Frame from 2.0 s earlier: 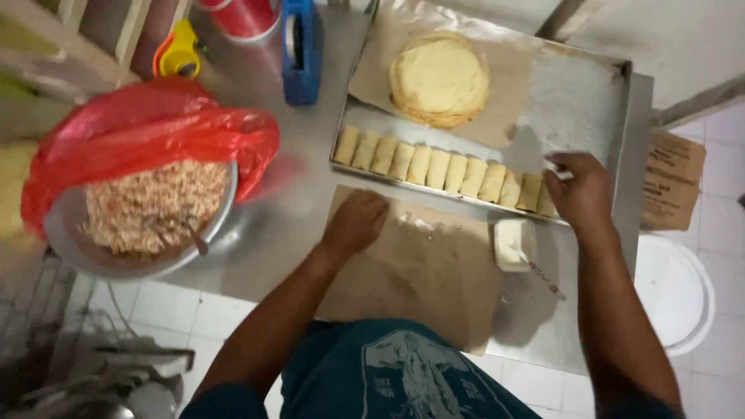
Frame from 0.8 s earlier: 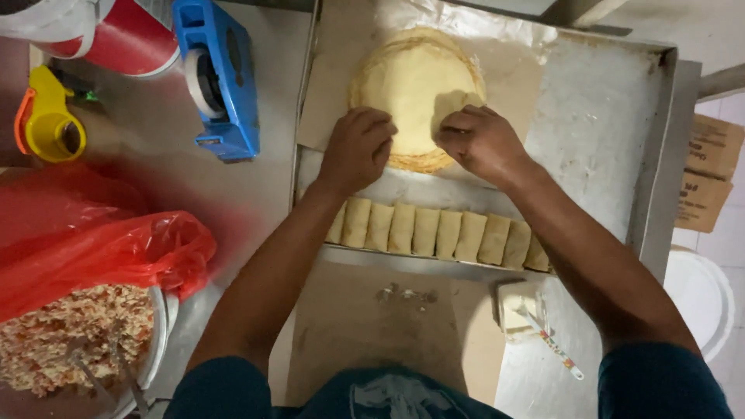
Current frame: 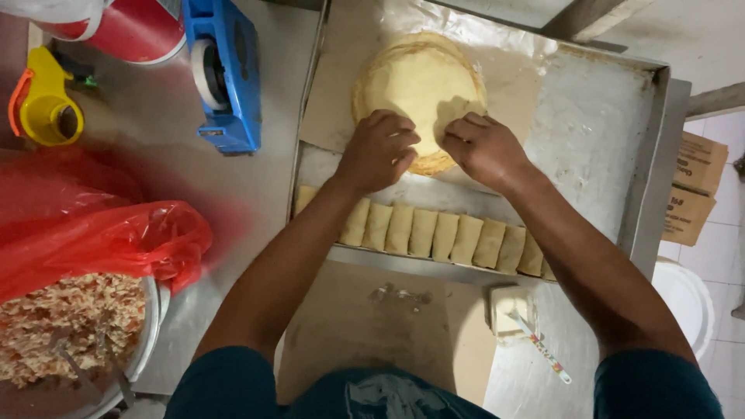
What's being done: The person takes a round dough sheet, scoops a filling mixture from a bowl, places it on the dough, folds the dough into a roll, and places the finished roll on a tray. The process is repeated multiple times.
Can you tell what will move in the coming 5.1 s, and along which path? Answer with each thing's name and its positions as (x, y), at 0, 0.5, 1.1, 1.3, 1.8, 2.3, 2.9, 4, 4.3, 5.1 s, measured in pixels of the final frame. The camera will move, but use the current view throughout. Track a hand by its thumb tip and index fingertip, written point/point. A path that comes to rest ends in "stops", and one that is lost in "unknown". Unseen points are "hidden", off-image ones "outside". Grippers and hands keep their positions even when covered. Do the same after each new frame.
round dough sheet: (424, 100) (423, 100) (422, 93) (422, 95) (424, 95) (423, 119) (425, 104) (485, 73) (426, 282) (385, 400)
left hand: (413, 151)/(416, 143) (414, 151)/(416, 146) (422, 154)/(420, 138) (401, 146)/(399, 136) (399, 133)/(405, 121) (391, 98)/(394, 86) (377, 57)/(376, 53) (449, 16)/(455, 1) (382, 260)/(385, 248) (348, 392)/(355, 380)
right hand: (444, 144)/(450, 146) (446, 143)/(445, 139) (427, 151)/(426, 144) (430, 145)/(429, 135) (428, 136)/(427, 119) (433, 94)/(439, 84) (455, 53)/(460, 43) (559, 70)/(564, 62) (493, 288)/(492, 279) (440, 402)/(441, 391)

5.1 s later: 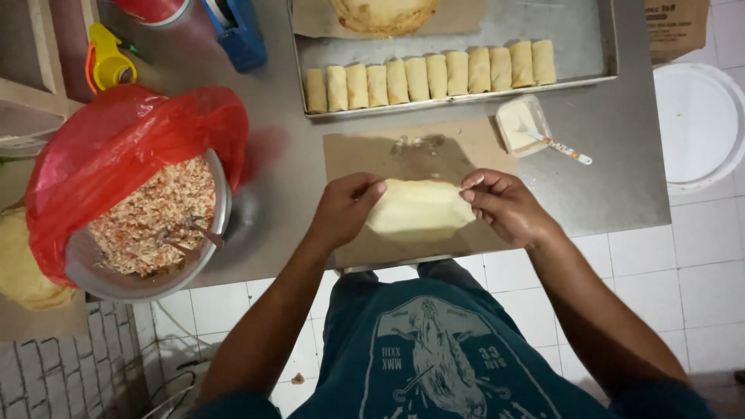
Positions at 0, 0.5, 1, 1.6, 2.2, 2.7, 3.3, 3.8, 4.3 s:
large metal spoon: (203, 232) (203, 232) (203, 232) (203, 232) (150, 214) (150, 204) (171, 259) (138, 237) (185, 214)
small metal spoon: (175, 242) (175, 242) (175, 242) hidden hidden (37, 253) (53, 253) stops
left hand: (380, 182)/(386, 184) (366, 167)/(365, 164) (384, 193)/(375, 185) (198, 256)/(199, 243) (117, 255)/(119, 254) (30, 263)/(16, 261) (44, 269)/(32, 265) (44, 268)/(29, 265) (52, 265)/(34, 262)
right hand: (466, 194)/(465, 186) (481, 191)/(485, 179) (477, 201)/(480, 194) (312, 217)/(300, 213) (158, 221)/(168, 220) (164, 226)/(165, 213) (183, 260)/(183, 262) (165, 249)/(145, 243) (202, 216)/(201, 213)

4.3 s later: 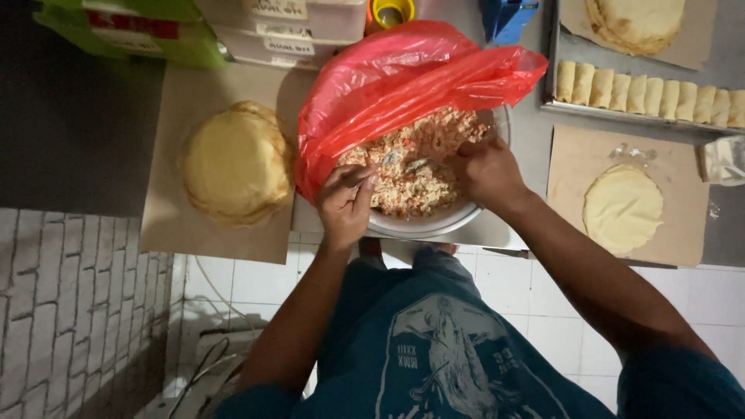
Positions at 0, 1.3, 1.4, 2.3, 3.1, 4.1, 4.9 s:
large metal spoon: (433, 162) (465, 184) (444, 201) (435, 199) (448, 195) (652, 220) (671, 221)
small metal spoon: (382, 165) (380, 160) (379, 161) (383, 168) (384, 159) (663, 220) (682, 234)
left hand: (377, 176)/(377, 168) (373, 173)/(373, 166) (372, 173)/(374, 167) (377, 178)/(379, 170) (369, 173)/(370, 166) (642, 231)/(646, 226) (673, 263)/(679, 255)
right hand: (455, 168)/(455, 164) (493, 193)/(478, 185) (477, 216)/(469, 200) (459, 225)/(454, 218) (455, 203)/(448, 195) (681, 239)/(672, 224) (690, 240)/(682, 229)

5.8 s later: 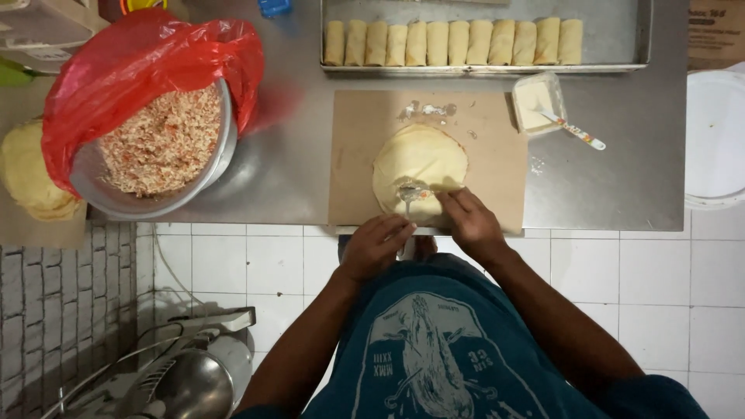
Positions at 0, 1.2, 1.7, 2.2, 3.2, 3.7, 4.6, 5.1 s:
round dough sheet: (419, 170) (419, 170) (419, 170) (419, 170) (420, 185) (419, 186) (416, 174) (417, 174)
large metal spoon: (431, 190) (445, 193) (448, 195) (268, 149) hidden hidden (187, 152) (187, 152)
small metal spoon: (407, 201) (396, 196) (397, 196) hidden hidden hidden hidden (168, 175)
left hand: (402, 241)/(415, 229) (389, 223)/(401, 215) (390, 216)/(398, 210) (169, 195)/(174, 185) (468, 156)/(475, 160) (463, 163)/(464, 166) (380, 227)/(380, 225) (402, 224)/(401, 221)
right hand: (446, 210)/(437, 196) (470, 215)/(454, 206) (470, 214)/(459, 203) (285, 165)/(270, 142) (459, 215)/(467, 209) (453, 212)/(462, 205) (440, 234)/(435, 228) (446, 213)/(449, 213)

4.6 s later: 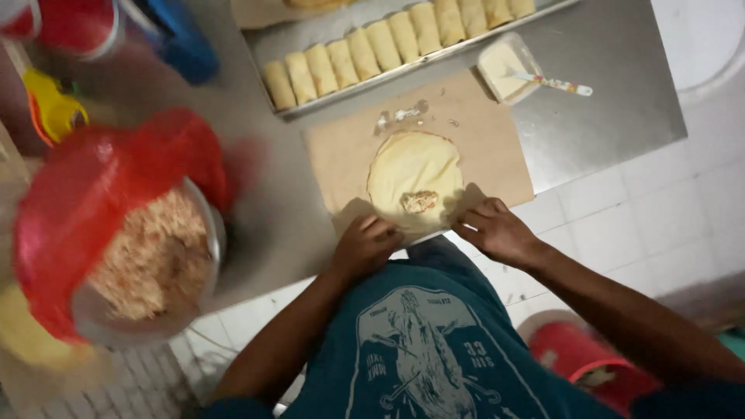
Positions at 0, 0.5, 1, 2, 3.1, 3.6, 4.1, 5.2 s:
large metal spoon: (186, 265) (186, 265) (186, 265) (186, 265) (138, 242) (121, 272) (165, 271) (433, 197)
small metal spoon: hidden (175, 287) (175, 287) hidden (53, 324) (10, 319) (49, 287) (413, 224)
left hand: (400, 247)/(398, 244) (419, 232)/(416, 230) (428, 235)/(422, 230) (299, 279)/(294, 268) (72, 320)/(65, 317) (35, 329)/(20, 322) (60, 305)/(53, 303) (432, 250)/(432, 235)
right hand: (461, 231)/(454, 227) (458, 207)/(460, 205) (462, 211)/(455, 205) (356, 252)/(353, 242) (169, 242)/(183, 233) (154, 272)/(161, 265) (210, 264)/(195, 258) (460, 192)/(455, 193)

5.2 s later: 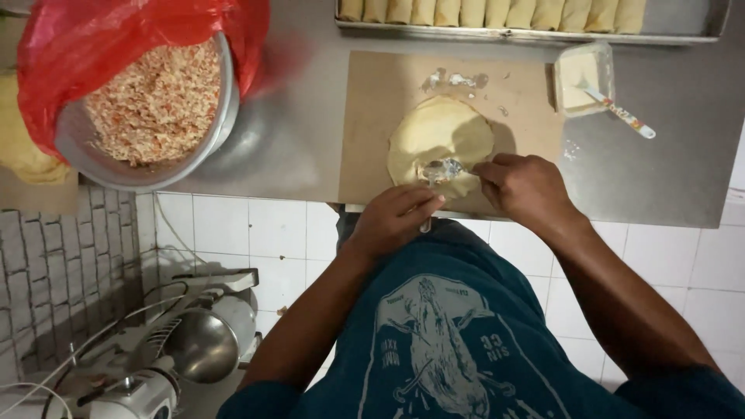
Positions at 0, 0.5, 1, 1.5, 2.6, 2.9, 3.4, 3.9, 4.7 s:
round dough sheet: (441, 148) (441, 148) (441, 148) (441, 148) (441, 148) (441, 148) (441, 148) (429, 175) (426, 172)
large metal spoon: (459, 169) (479, 164) (476, 173) (468, 184) (443, 156) (201, 117) hidden hidden hidden
small metal spoon: (430, 183) (420, 185) (419, 176) (421, 176) (312, 178) (143, 139) hidden hidden hidden
left hand: (435, 218)/(441, 203) (416, 210)/(421, 201) (412, 200)/(416, 195) (419, 197)/(424, 191) (316, 204)/(320, 198) (155, 170)/(169, 154) (251, 127)/(262, 117) (485, 172)/(485, 172) (475, 162)/(470, 167)
right hand: (487, 177)/(480, 176) (503, 181)/(494, 174) (504, 187)/(500, 193) (494, 191)/(492, 198) (473, 175)/(466, 171) (276, 137)/(257, 123) (377, 176)/(380, 162) (482, 189)/(485, 188) (455, 194)/(465, 197)

